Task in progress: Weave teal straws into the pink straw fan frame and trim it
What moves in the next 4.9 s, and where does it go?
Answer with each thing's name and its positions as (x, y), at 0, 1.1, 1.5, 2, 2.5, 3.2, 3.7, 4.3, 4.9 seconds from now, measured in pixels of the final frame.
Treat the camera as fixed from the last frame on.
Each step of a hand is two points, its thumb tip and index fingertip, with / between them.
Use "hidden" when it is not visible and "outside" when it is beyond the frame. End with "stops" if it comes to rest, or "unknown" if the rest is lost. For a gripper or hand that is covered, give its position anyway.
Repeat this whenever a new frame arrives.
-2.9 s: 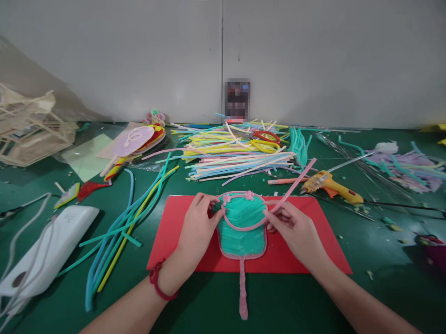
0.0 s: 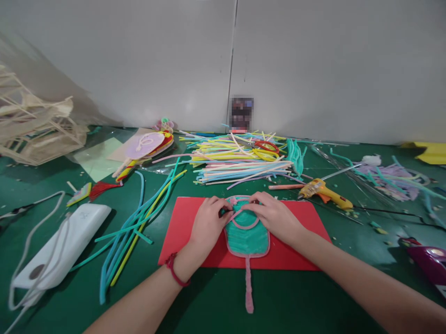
pink pipe cleaner: (256, 211) (252, 203) (252, 204) (248, 203) (247, 202) (249, 202) (249, 202) (248, 204) (246, 205)
left hand: (230, 212)/(232, 213) (231, 212)/(232, 212) (232, 213)/(232, 212) (232, 212)/(233, 212) (232, 210)/(233, 209) (233, 212)/(239, 208) (233, 212)/(238, 203) (233, 214)/(245, 209) (237, 215)/(246, 212)
right hand: (253, 208)/(242, 210) (238, 228)/(232, 227) (237, 247)/(235, 236) (250, 249)/(235, 234) (254, 246)/(238, 235) (256, 243)/(240, 232) (256, 242)/(239, 233) (256, 238)/(244, 228) (259, 243)/(254, 245)

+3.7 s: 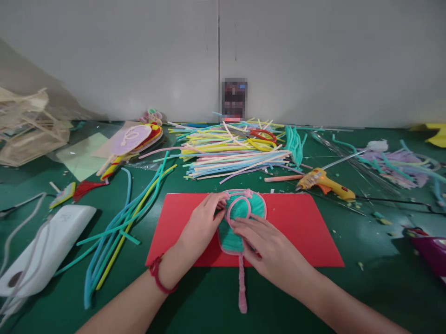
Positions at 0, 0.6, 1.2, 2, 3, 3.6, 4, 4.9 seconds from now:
pink pipe cleaner: (241, 198) (240, 200) (239, 201) (238, 204) (236, 206) (237, 209) (234, 209) (233, 212)
left hand: (224, 208)/(230, 199) (225, 211)/(238, 205) (228, 212)/(239, 208) (228, 213)/(239, 213) (227, 212)/(237, 213) (227, 214)/(240, 212) (228, 211)/(237, 214) (228, 213)/(236, 215)
right hand: (248, 241)/(230, 231) (248, 235)/(236, 226) (252, 241)/(246, 243) (257, 252)/(254, 256) (256, 243)/(248, 244) (257, 257)/(253, 262) (262, 251)/(254, 259) (225, 241)/(238, 239)

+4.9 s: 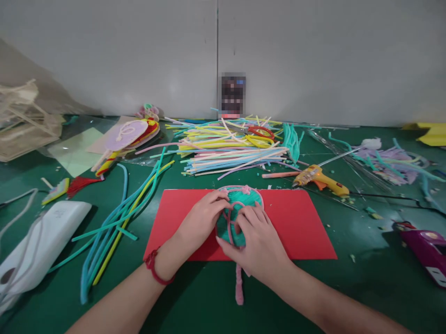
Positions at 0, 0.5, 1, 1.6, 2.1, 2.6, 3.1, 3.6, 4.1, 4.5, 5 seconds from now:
right hand: (223, 235)/(235, 234) (242, 231)/(237, 235) (245, 229)/(240, 231) (242, 224)/(238, 225) (242, 224)/(242, 229) (241, 236)/(238, 233) (246, 223)/(240, 230) (239, 226)/(238, 231) (243, 225)/(239, 227) (249, 224)/(243, 224) (247, 226)/(239, 222)

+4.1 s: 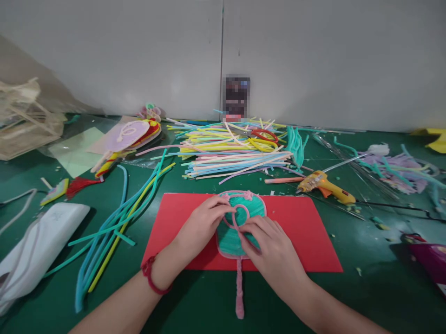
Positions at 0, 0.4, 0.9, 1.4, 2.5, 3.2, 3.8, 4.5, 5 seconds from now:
pink pipe cleaner: (234, 219) (237, 216) (237, 217) (237, 214) (233, 221) (234, 221) (233, 220) (233, 221) (252, 181)
right hand: (244, 233)/(241, 235) (251, 233)/(245, 232) (249, 235)/(241, 230) (266, 235)/(241, 224) (243, 235)/(247, 241) (242, 231)/(241, 233) (242, 230)/(244, 237) (241, 230)/(244, 236) (262, 205)/(265, 210)

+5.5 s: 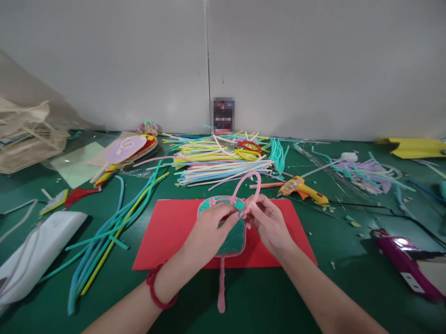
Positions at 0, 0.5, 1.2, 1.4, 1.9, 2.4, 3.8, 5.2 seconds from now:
pink pipe cleaner: (255, 174) (253, 180) (253, 187) (267, 177) (251, 195) (244, 189) (225, 212) (245, 196)
left hand: (238, 213)/(241, 219) (228, 212)/(226, 217) (221, 209)/(225, 201) (230, 221)/(232, 220) (226, 213)/(229, 222) (229, 221)/(233, 223) (222, 211)/(222, 214) (236, 223)/(237, 230)
right hand: (251, 204)/(251, 207) (243, 210)/(243, 213) (244, 208)/(246, 210) (250, 202)/(251, 203) (236, 215)/(233, 217) (236, 214)/(238, 219) (237, 219)/(227, 214) (239, 215)/(238, 219)

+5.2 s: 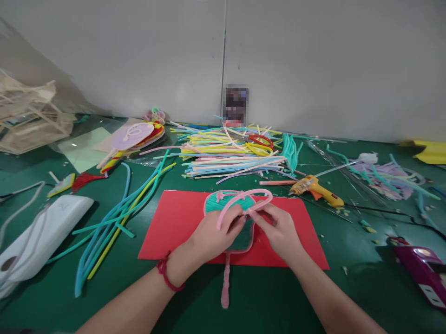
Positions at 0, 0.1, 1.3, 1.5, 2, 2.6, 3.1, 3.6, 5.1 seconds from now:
pink pipe cleaner: (256, 192) (257, 192) (266, 184) (268, 181) (275, 195) (283, 195) (274, 194) (268, 257) (260, 246)
left hand: (246, 219)/(246, 226) (248, 220)/(247, 229) (253, 220)/(245, 219) (253, 217)/(244, 212) (248, 218)/(244, 215) (246, 213)/(238, 209) (223, 186)/(222, 196) (232, 195)/(231, 207) (234, 202)/(243, 209)
right hand: (250, 211)/(248, 216) (250, 212)/(248, 218) (252, 209)/(248, 210) (254, 208)/(250, 211) (250, 206)/(250, 212) (254, 205)/(252, 207) (240, 228)/(236, 204) (249, 206)/(243, 217) (249, 216)/(241, 218)

